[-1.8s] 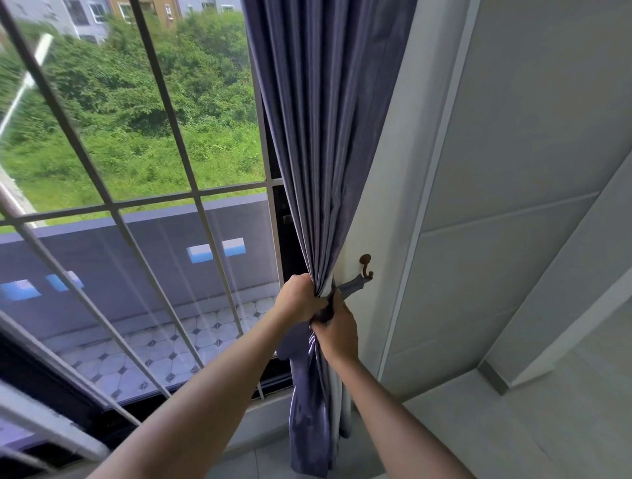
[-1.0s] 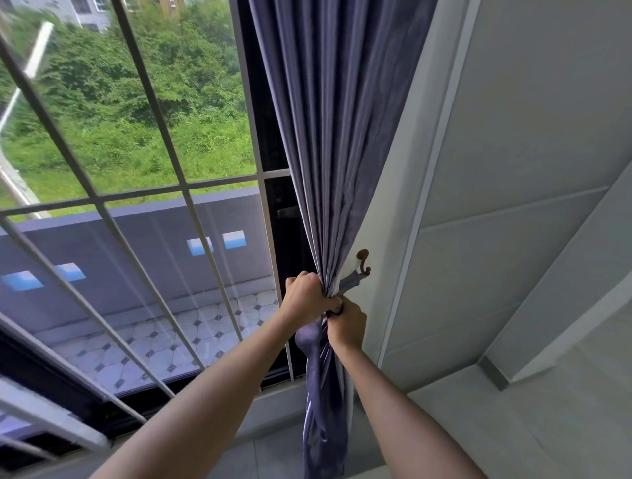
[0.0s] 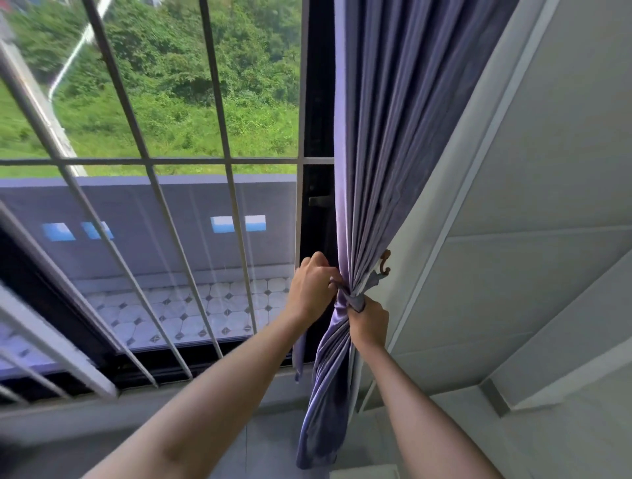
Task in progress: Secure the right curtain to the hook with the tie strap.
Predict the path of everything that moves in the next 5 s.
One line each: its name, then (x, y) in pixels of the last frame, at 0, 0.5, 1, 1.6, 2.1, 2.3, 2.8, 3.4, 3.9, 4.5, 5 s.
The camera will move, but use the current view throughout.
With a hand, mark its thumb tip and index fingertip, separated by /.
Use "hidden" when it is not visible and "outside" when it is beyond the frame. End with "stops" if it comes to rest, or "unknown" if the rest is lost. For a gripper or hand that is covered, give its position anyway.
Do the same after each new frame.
purple pleated curtain: (380, 188) (393, 189) (389, 193) (390, 191) (387, 192) (386, 193) (368, 191) (363, 190) (370, 190) (375, 189) (368, 189)
purple fabric tie strap: (354, 299) (357, 301) (366, 308) (370, 310) (369, 312) (372, 310) (364, 308) (363, 311) (375, 312) (378, 308) (361, 319)
left hand: (334, 279)/(342, 280) (345, 283)/(330, 272) (345, 272)/(344, 270) (352, 310)/(365, 299) (373, 326)/(377, 307) (376, 321)/(375, 302) (362, 314)/(357, 300) (352, 315)/(350, 309) (354, 317)/(351, 309) (358, 318)/(352, 314) (350, 318)/(343, 309)
right hand: (347, 303)/(347, 308) (362, 311)/(360, 319) (364, 312)/(363, 320) (365, 309)/(366, 319) (370, 319)/(361, 318) (361, 314)/(370, 311) (374, 303)/(365, 285) (369, 322)/(368, 316) (385, 320)/(385, 323) (386, 315)/(402, 322) (349, 350)/(359, 365)

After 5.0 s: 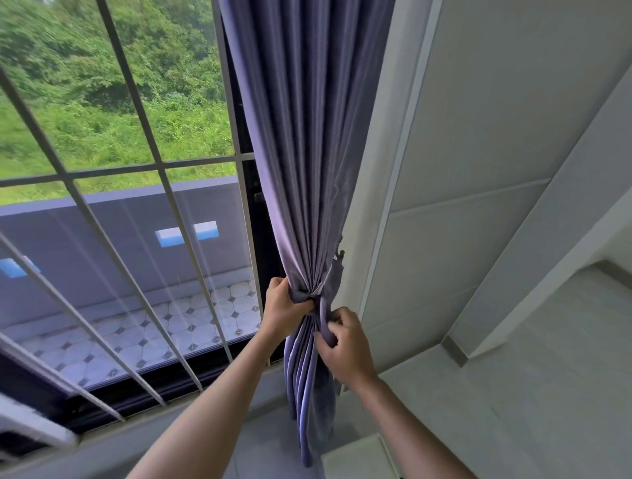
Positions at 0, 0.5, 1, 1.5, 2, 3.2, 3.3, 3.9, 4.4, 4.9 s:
purple pleated curtain: (310, 178) (310, 182) (298, 178) (295, 178) (296, 181) (291, 179) (294, 178) (298, 181) (303, 180) (298, 184)
purple fabric tie strap: (323, 301) (315, 307) (301, 306) (293, 307) (298, 301) (285, 295) (287, 297) (294, 295) (302, 300) (309, 301)
left hand: (313, 303)/(305, 296) (310, 308)/(286, 285) (303, 297)/(292, 311) (291, 309)/(277, 310) (284, 311)/(273, 313) (256, 296)/(270, 293) (257, 291)/(259, 280) (282, 307)/(285, 281) (306, 302)/(307, 283) (304, 305)/(309, 288)
right hand: (315, 333)/(327, 345) (313, 341)/(319, 348) (281, 337)/(287, 311) (285, 346)/(277, 331) (298, 317)/(312, 287) (284, 297)/(287, 297) (288, 298)/(290, 297) (292, 297)/(295, 293) (300, 308)/(306, 296) (324, 291)/(305, 282)

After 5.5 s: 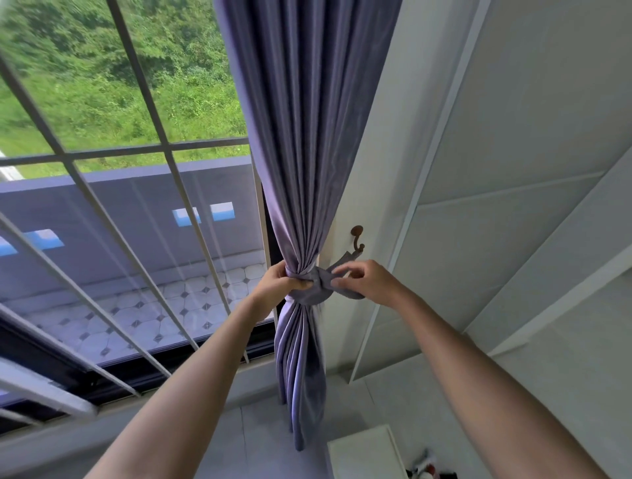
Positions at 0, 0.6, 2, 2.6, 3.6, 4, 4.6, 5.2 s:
purple pleated curtain: (306, 168) (312, 163) (291, 161) (298, 167) (298, 104) (297, 108) (301, 117) (310, 137)
purple fabric tie strap: (319, 283) (339, 269) (326, 267) (327, 272) (314, 283) stops
left hand: (311, 289)/(310, 271) (323, 276)/(314, 258) (313, 269)/(295, 264) (321, 270)/(307, 263) (294, 219)/(274, 194) (279, 226)/(275, 234) (292, 242)/(290, 227) (294, 267)/(294, 278)
right hand: (332, 281)/(332, 279) (372, 266)/(376, 269) (361, 249)/(360, 244) (356, 260)/(359, 250) (319, 192)/(315, 174) (319, 199)/(322, 178) (311, 233)/(316, 211) (321, 254)/(325, 255)

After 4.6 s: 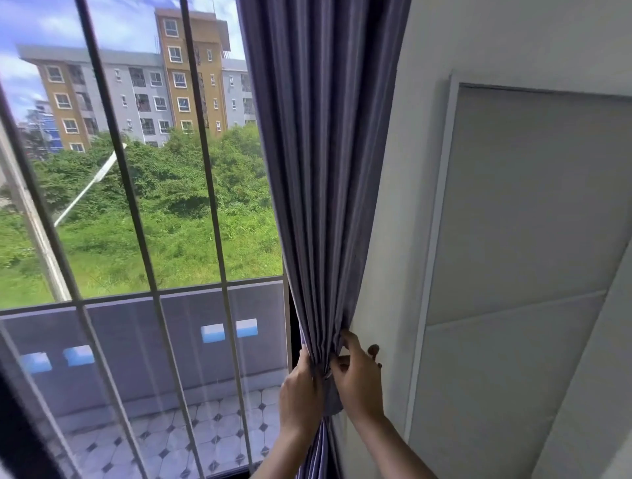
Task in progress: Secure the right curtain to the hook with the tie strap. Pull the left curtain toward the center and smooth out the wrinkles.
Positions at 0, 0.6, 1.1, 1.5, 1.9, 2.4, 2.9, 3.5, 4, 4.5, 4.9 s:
purple pleated curtain: (323, 262) (329, 275) (330, 272) (330, 270) (335, 274) stops
left hand: (316, 362)/(314, 347) (317, 387)/(317, 398) (331, 380)/(328, 377) (316, 391)/(323, 397) (321, 399)/(331, 405) (329, 404)/(324, 379) (256, 446)/(254, 449) outside unknown
right hand: (332, 353)/(336, 333) (341, 374)/(345, 375) (344, 373)/(353, 356) (340, 384)/(341, 387) (347, 389)/(344, 398) (348, 397)/(346, 387) (304, 434)/(319, 441) outside unknown

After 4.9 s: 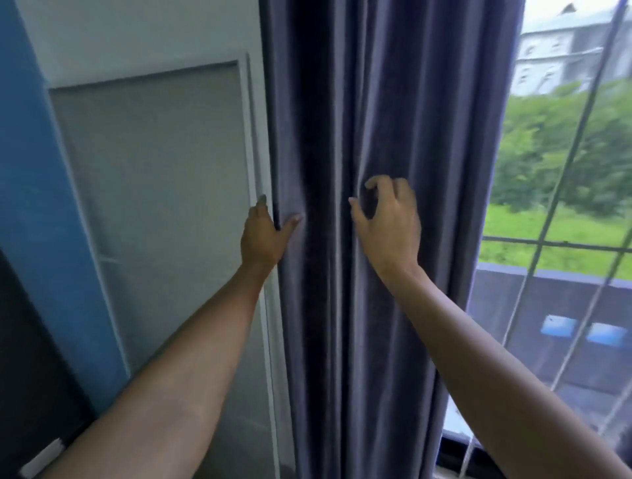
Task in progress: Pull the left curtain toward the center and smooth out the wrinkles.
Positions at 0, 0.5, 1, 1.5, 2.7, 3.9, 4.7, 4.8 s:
purple pleated curtain: (370, 247) (370, 251) (385, 253) (395, 260) (390, 252) (399, 269) (379, 262) (380, 261)
left hand: (299, 215)/(265, 199) (297, 265)/(301, 252) (296, 290)/(303, 279) (315, 292)/(319, 281) (306, 295)/(313, 285) (336, 316)/(331, 291) (319, 315)/(318, 309) (320, 311)/(321, 311)
right hand: (356, 199)/(371, 188) (325, 206)/(355, 163) (343, 309)/(342, 297) (332, 368)/(334, 344) (349, 288)/(339, 290) (334, 380)/(330, 379) (362, 226)/(409, 191) (374, 246)/(409, 205)

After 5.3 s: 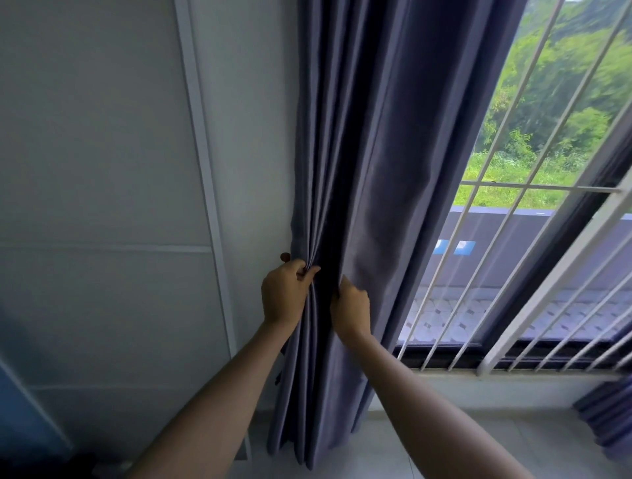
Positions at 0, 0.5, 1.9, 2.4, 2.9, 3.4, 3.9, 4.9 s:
purple pleated curtain: (365, 212) (364, 215) (362, 214) (364, 209) (364, 209) (357, 211) (358, 211) (339, 210)
left hand: (318, 269)/(301, 286) (313, 272)/(308, 282) (316, 266)/(307, 284) (315, 267)/(307, 285) (316, 273)/(306, 271) (327, 278)/(307, 250) (316, 284)/(313, 278) (315, 290)/(315, 275)
right hand: (341, 290)/(334, 275) (324, 316)/(316, 297) (388, 183)/(408, 150) (389, 208)/(398, 202) (327, 298)/(323, 274) (312, 307)/(305, 298) (306, 321)/(304, 302) (362, 285)/(353, 287)

